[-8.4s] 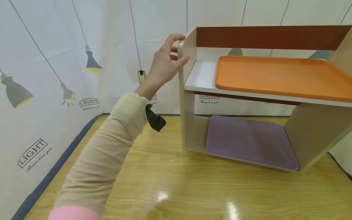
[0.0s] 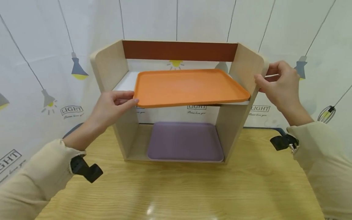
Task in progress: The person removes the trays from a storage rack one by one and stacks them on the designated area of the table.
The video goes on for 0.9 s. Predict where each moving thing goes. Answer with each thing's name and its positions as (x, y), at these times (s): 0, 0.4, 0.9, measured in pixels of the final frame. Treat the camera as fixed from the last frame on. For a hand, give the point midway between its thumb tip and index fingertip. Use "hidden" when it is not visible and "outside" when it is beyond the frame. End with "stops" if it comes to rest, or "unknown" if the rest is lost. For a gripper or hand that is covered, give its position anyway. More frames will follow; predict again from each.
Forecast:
left hand: (140, 98) (139, 101) (135, 87)

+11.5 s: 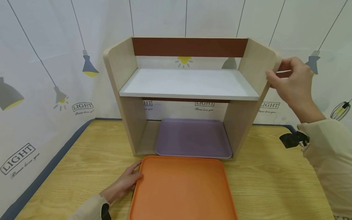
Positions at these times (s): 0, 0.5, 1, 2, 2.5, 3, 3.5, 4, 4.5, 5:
purple tray: (193, 137) (193, 137) (193, 137) (193, 137) (193, 137) (193, 137) (195, 138) (193, 142) (190, 149) (190, 151)
left hand: (145, 165) (146, 165) (146, 165) (153, 142) (160, 141) (161, 143) (160, 145) (160, 151) (158, 161) (158, 164)

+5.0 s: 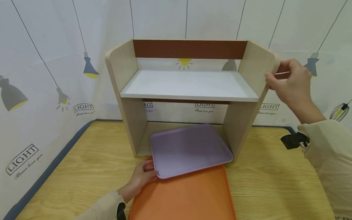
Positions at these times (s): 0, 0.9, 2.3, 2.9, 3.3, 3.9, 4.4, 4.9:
purple tray: (189, 149) (188, 149) (186, 157) stops
left hand: (158, 164) (156, 146) (152, 158) (152, 158) (151, 157) (150, 153) (150, 153) (148, 150)

